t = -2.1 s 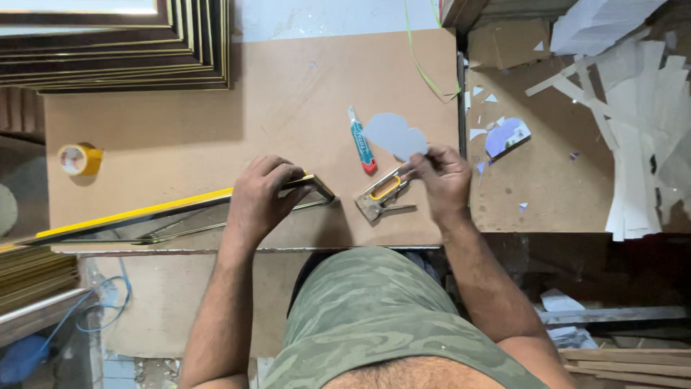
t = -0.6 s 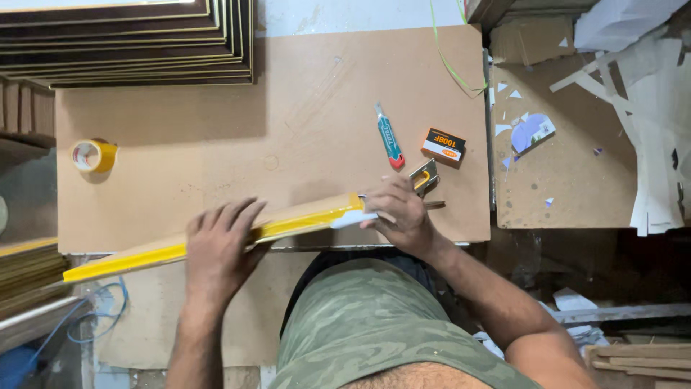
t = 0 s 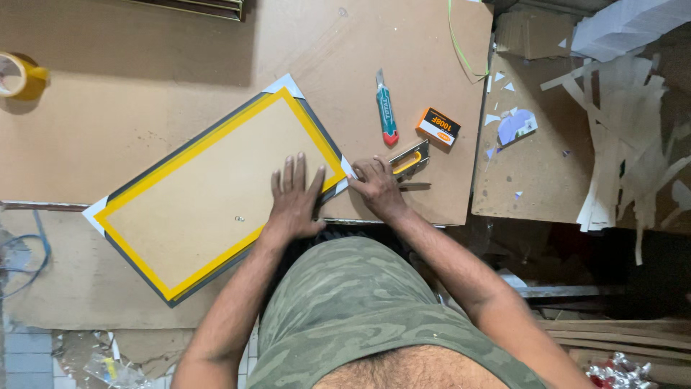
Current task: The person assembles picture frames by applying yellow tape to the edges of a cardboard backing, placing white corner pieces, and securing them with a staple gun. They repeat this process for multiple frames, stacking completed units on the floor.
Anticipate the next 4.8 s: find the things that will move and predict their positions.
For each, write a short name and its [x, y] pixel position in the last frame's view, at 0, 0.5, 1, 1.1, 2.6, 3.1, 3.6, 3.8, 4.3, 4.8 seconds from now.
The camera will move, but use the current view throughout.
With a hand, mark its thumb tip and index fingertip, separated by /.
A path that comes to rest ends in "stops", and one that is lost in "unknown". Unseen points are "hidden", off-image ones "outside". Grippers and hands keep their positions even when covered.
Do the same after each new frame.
picture frame with yellow-taped back and white corners: [221, 192] [213, 190] [210, 192] [209, 194] hidden [337, 233] [338, 220] [336, 243] [316, 269] [216, 179]
metal staple gun with yellow grip: [408, 162] [396, 183] [359, 187] [361, 186] [421, 176] stops
white paper corner piece: [347, 175] [348, 174] [345, 173] [344, 172] hidden hidden hidden hidden [346, 124] [144, 71]
white paper corner piece: [516, 126] [516, 126] [516, 126] [516, 126] [516, 125] [359, 89] [354, 113] [359, 152] [378, 316] [340, 190]
left hand: [320, 220]/[323, 170] [347, 187]/[343, 172] [346, 186]/[344, 171] [344, 187]/[342, 165] unknown
right hand: [351, 180]/[345, 173] [396, 201]/[405, 181] [341, 185]/[362, 182] [342, 188]/[355, 179] [533, 116]/[530, 112] [447, 116]/[470, 85] [421, 124]/[468, 91] [427, 202]/[448, 142] [432, 331]/[424, 285] [352, 201]/[342, 193]

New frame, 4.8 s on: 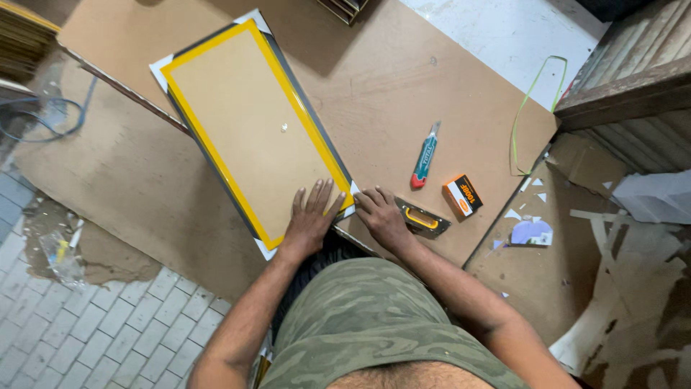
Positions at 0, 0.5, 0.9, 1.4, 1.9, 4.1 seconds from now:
picture frame with yellow-taped back and white corners: [257, 132] [244, 142] [246, 143] [244, 126] [238, 132] outside
metal staple gun with yellow grip: [421, 220] [402, 220] [370, 213] [413, 223] [420, 225] [420, 225]
white paper corner piece: [255, 18] hidden hidden hidden [257, 55] hidden
white paper corner piece: [352, 201] [350, 194] [348, 193] [345, 201] [336, 245] hidden
left hand: [325, 224]/[345, 191] [355, 213]/[351, 198] [353, 210]/[352, 197] [270, 158]/[222, 139] [223, 174]/[234, 165] unknown
right hand: [357, 214]/[353, 202] [391, 232]/[408, 221] [357, 217]/[375, 216] [379, 240]/[402, 231] [295, 342]/[307, 347] outside

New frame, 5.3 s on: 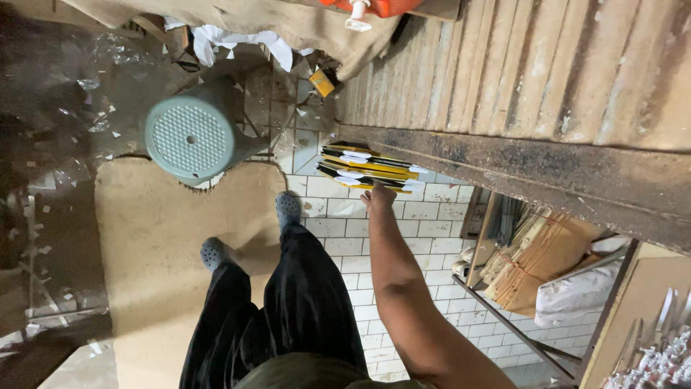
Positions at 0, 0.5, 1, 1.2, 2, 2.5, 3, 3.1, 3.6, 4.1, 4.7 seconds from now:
right hand: [372, 165]/[381, 172] [278, 205]/[306, 176] [12, 350]/[15, 323] outside outside outside outside outside outside outside outside

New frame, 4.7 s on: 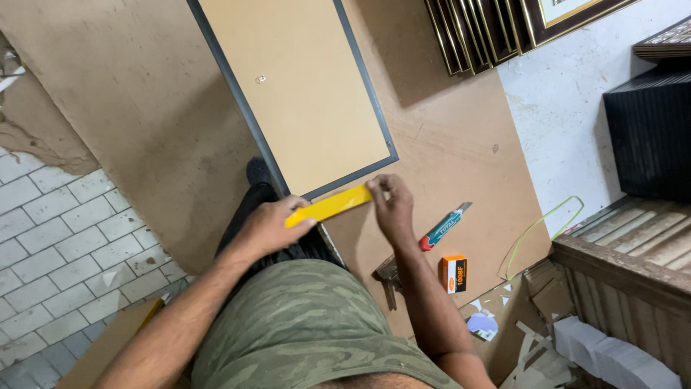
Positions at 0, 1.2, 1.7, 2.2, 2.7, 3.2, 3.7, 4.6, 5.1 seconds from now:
teal and red utility knife: [444, 227] [444, 227] [444, 227] [437, 233] [322, 201] [293, 218] [309, 152] [351, 129] [351, 129]
roll of yellow tape: [294, 219] [279, 209] [279, 206] [284, 203] [283, 202] [285, 203] [261, 207] [300, 150] [285, 173]
left hand: [310, 220]/[305, 206] [301, 190]/[296, 194] [302, 190]/[294, 197] [299, 192]/[290, 193] [289, 192]/[287, 188] [284, 193]/[283, 188] [266, 195]/[260, 180] [314, 176]/[314, 162] [302, 196]/[304, 177]
right hand: [367, 180]/[371, 180] [382, 144]/[388, 146] [306, 203]/[312, 161] [432, 201]/[471, 191] [303, 210]/[313, 195] [284, 225]/[284, 195] [293, 158]/[303, 132] [336, 173]/[323, 163] [318, 193]/[304, 178]

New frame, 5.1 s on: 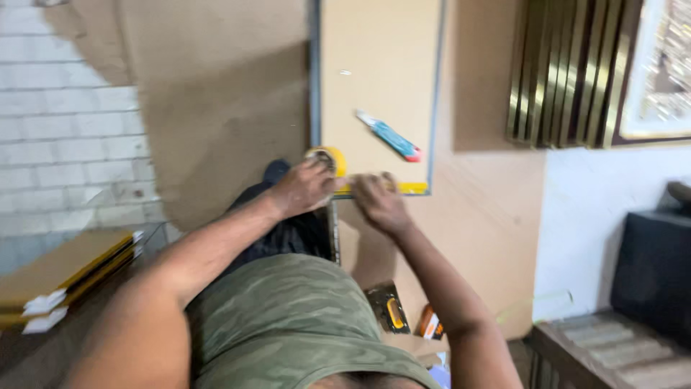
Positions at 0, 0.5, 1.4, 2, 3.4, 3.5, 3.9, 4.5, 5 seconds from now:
roll of yellow tape: [325, 165] [343, 176] [337, 124] outside outside outside outside outside outside
left hand: [337, 193]/[349, 177] [354, 207]/[369, 186] [327, 135]/[373, 141] [321, 11]/[319, 3] [336, 18]/[331, 5] [336, 17]/[333, 7] outside outside outside
right hand: [354, 197]/[348, 178] [476, 185]/[491, 164] [343, 148]/[349, 148] [365, 219]/[367, 222] [332, 167]/[379, 197] [329, 172]/[378, 199] [328, 172]/[376, 191] [331, 164]/[380, 177] [332, 134]/[381, 155]

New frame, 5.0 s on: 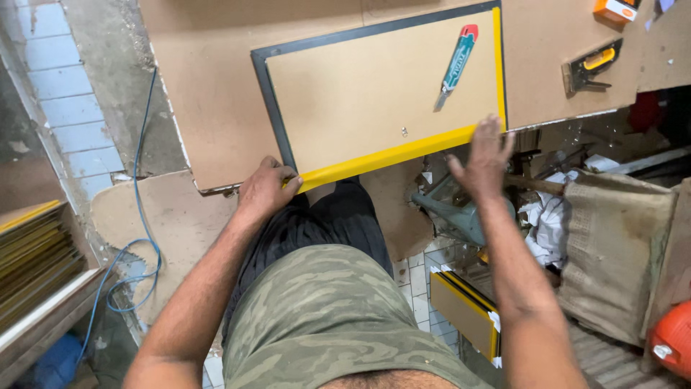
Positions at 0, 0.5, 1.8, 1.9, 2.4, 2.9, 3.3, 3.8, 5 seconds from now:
teal and red utility knife: [457, 65] [457, 65] [316, 190] [314, 191] [347, 80] stops
roll of yellow tape: [287, 183] [291, 180] [290, 184] [289, 186] [258, 206] [278, 155] [295, 158] [302, 160] [299, 169]
left hand: [308, 175]/[301, 170] [308, 171]/[301, 173] [299, 173]/[297, 167] [299, 173]/[296, 167] [277, 197]/[264, 173] [322, 178]/[304, 146] [327, 180]/[320, 154] [329, 179]/[323, 153] [325, 180]/[308, 149]
right hand: [438, 153]/[471, 106] [380, 174]/[404, 133] [322, 219]/[316, 189] [319, 220]/[313, 191] [336, 122]/[337, 96] [326, 174]/[299, 164] [456, 139]/[450, 123] [378, 167]/[367, 150] [353, 180]/[332, 165]

